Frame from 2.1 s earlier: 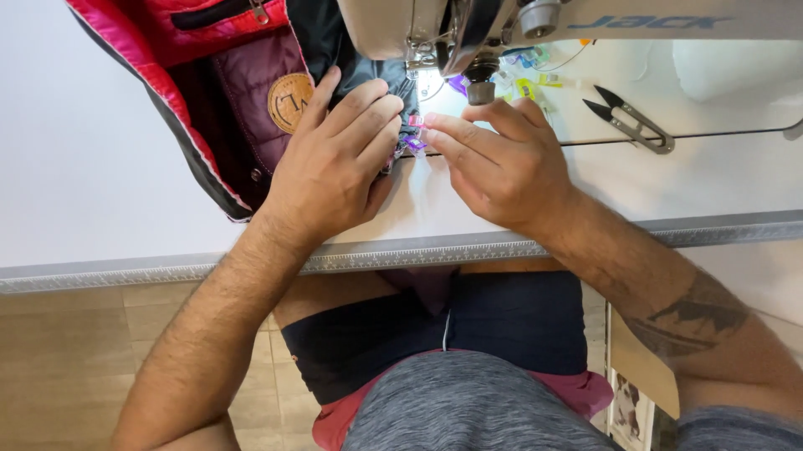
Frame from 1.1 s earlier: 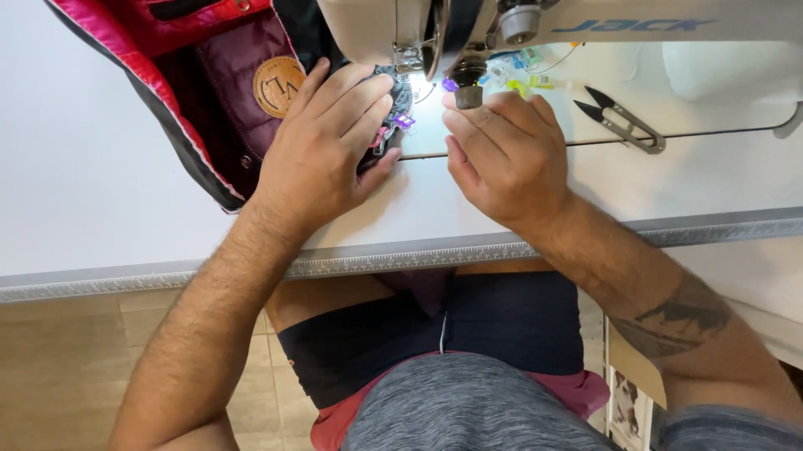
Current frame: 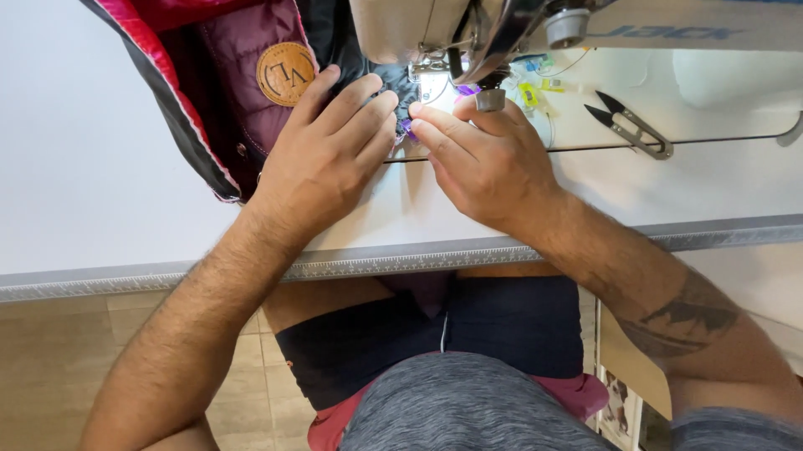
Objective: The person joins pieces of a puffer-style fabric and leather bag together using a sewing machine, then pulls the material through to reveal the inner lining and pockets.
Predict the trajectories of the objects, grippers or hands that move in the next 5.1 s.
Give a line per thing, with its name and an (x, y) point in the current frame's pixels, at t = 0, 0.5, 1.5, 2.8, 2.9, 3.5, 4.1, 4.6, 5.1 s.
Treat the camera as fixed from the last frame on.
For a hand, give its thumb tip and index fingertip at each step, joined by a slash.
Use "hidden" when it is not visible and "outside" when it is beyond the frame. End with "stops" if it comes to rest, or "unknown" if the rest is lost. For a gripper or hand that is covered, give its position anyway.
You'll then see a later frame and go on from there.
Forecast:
maroon and pink puffer bag: (245, 69) (248, 67) (232, 41) (237, 37) (236, 39) (236, 44) (237, 49) (235, 41) (237, 40)
purple sewing clip: (408, 127) (411, 113) (405, 92) (415, 99) (414, 99) (457, 101) stops
pink sewing clip: (397, 145) (397, 145) (397, 145) (397, 145) (397, 145) (397, 145) (407, 116) stops
left hand: (390, 130)/(387, 120) (390, 115)/(389, 111) (369, 79)/(369, 80) (391, 112)/(386, 129) (392, 112)/(388, 131) (389, 107)/(396, 114) (385, 108)/(392, 98) (385, 92)/(391, 95) (387, 95)/(382, 108)
right hand: (435, 138)/(415, 121) (435, 137)/(414, 109) (442, 135)/(420, 124) (439, 136)/(427, 120) (440, 136)/(429, 120) (440, 143)/(435, 125) (428, 155)/(410, 136) (428, 154)/(413, 137) (431, 154)/(412, 145)

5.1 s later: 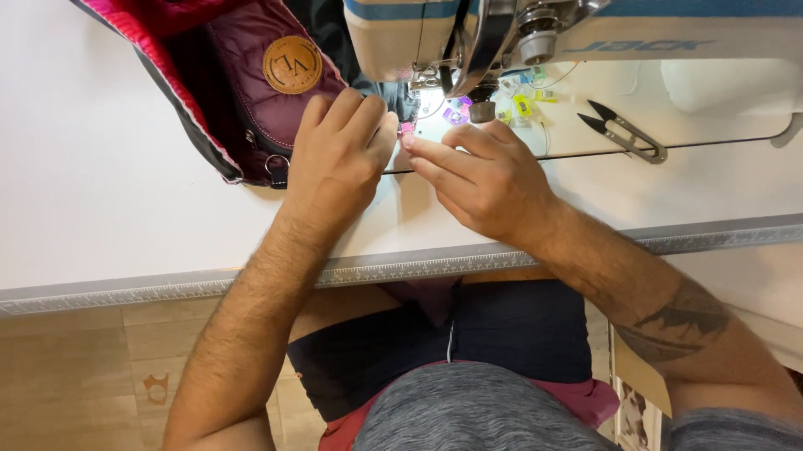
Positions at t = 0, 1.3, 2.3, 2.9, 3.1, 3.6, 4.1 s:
maroon and pink puffer bag: (251, 69) (251, 67) (239, 62) (237, 61) (238, 58) (235, 63) (231, 65)
left hand: (388, 113)/(383, 125) (397, 126)/(402, 121) (386, 115)/(389, 115) (398, 112)/(392, 126) (397, 113)/(391, 137) (395, 135)/(407, 126) (387, 142)/(407, 122)
right hand: (430, 166)/(412, 158) (429, 163)/(415, 150) (428, 151)/(419, 140) (434, 154)/(427, 142) (434, 155)/(425, 143) (436, 156)/(415, 130) (432, 161)/(416, 125)

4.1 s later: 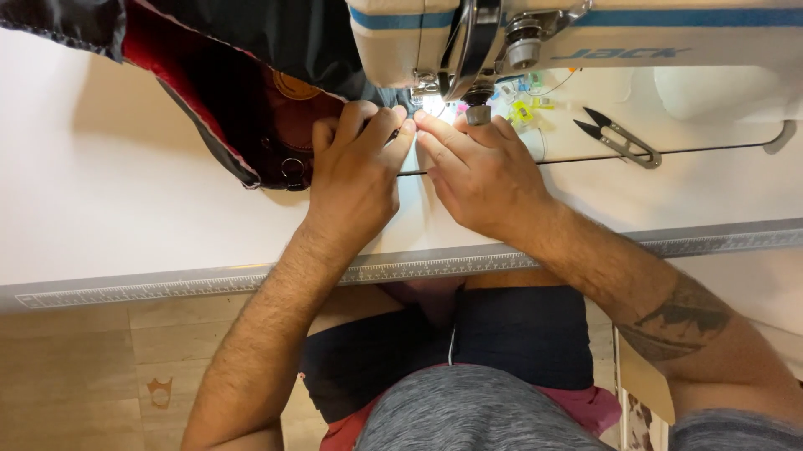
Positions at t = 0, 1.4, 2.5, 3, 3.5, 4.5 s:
maroon and pink puffer bag: (245, 73) (241, 71) (206, 16) (167, 15) (71, 87) (120, 161)
pink sewing clip: hidden (462, 109) (490, 120) stops
left hand: (390, 145)/(409, 127) (380, 133)/(401, 103) (376, 112)/(397, 96) (367, 130)/(383, 120) (292, 199)/(298, 187) (379, 158)/(379, 156)
right hand: (432, 164)/(417, 129) (469, 151)/(468, 122) unknown

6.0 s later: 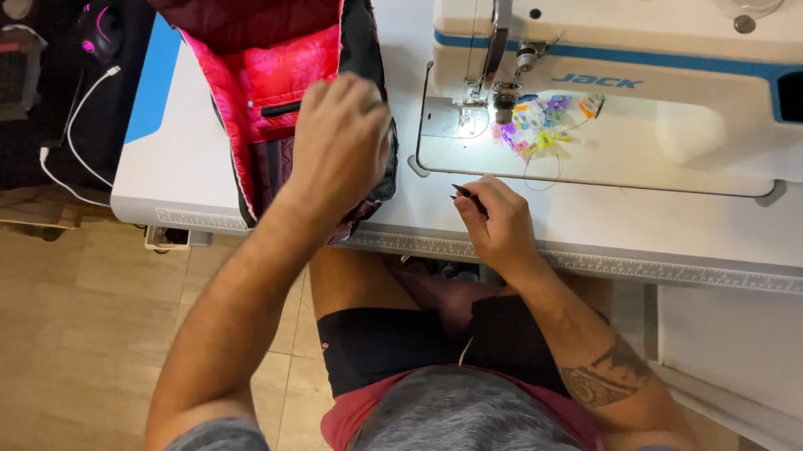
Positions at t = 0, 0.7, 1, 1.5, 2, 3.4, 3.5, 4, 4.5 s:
maroon and pink puffer bag: (282, 106) (280, 149) (252, 237) (357, 342) (362, 335) (373, 340) (374, 340) (365, 335) (363, 337)
metal thread snips: (472, 200) (437, 204) (415, 256) (411, 303) (410, 303) (393, 298) (394, 299) (391, 300) (380, 305)
left hand: (385, 133)/(372, 121) (315, 178)/(258, 147) (284, 278)/(189, 277) (349, 318)/(342, 294) (355, 296)/(344, 294) (375, 300)/(352, 304) (376, 301)/(353, 304) (348, 306)/(332, 308) (340, 308)/(340, 313)
right hand: (460, 196)/(461, 196) (405, 207)/(409, 198) (382, 247)/(407, 263) (392, 303)/(410, 316) (402, 303)/(408, 295) (387, 306)/(401, 293) (388, 306)/(401, 289) (380, 307)/(394, 295) (371, 312)/(388, 297)

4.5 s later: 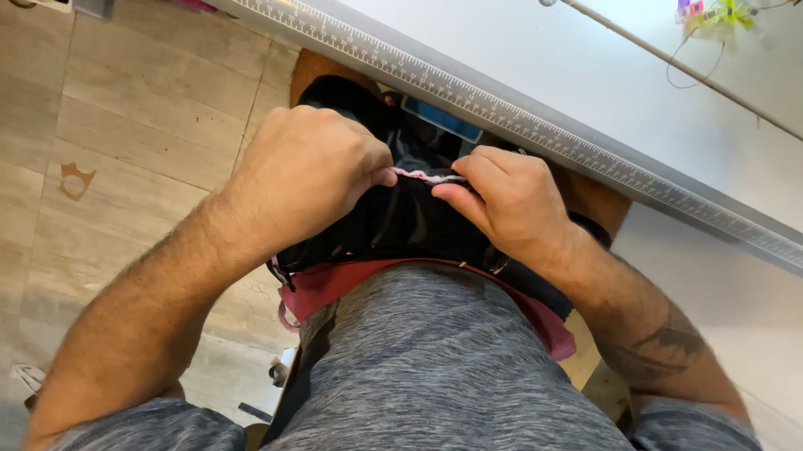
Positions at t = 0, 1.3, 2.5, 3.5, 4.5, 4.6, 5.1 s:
maroon and pink puffer bag: (399, 215) (399, 219) hidden outside (345, 31) (312, 73) (352, 3)
metal thread snips: (467, 185) (473, 188) (689, 250) (775, 129) stops
left hand: (388, 172)/(379, 178) (409, 187)/(386, 186) unknown
right hand: (436, 189)/(457, 174) (439, 194)/(455, 179) (661, 220)/(651, 218) outside outside outside outside

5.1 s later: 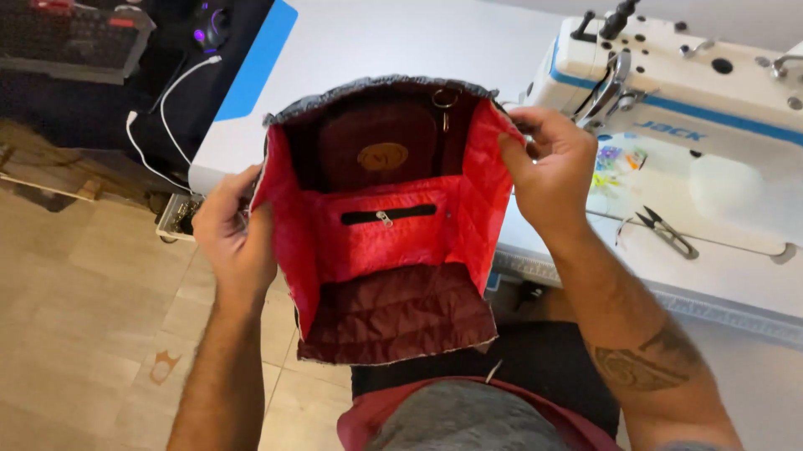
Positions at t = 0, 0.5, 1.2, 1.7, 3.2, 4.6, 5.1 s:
maroon and pink puffer bag: (386, 215) (395, 232) (396, 306) (419, 343) (401, 349) (407, 341) (413, 316)
left hand: (268, 204)/(267, 176) (280, 172)/(272, 172) (290, 210)/(299, 199) (337, 256)/(343, 241) (302, 290)/(308, 289) (320, 322)/(325, 312) (332, 308)/(328, 287)
right hand: (500, 140)/(505, 123) (479, 126)/(463, 100) (482, 206)/(465, 189) (502, 245)/(485, 223) (497, 279)/(484, 270) (518, 315)/(505, 296) (508, 290)/(494, 270)

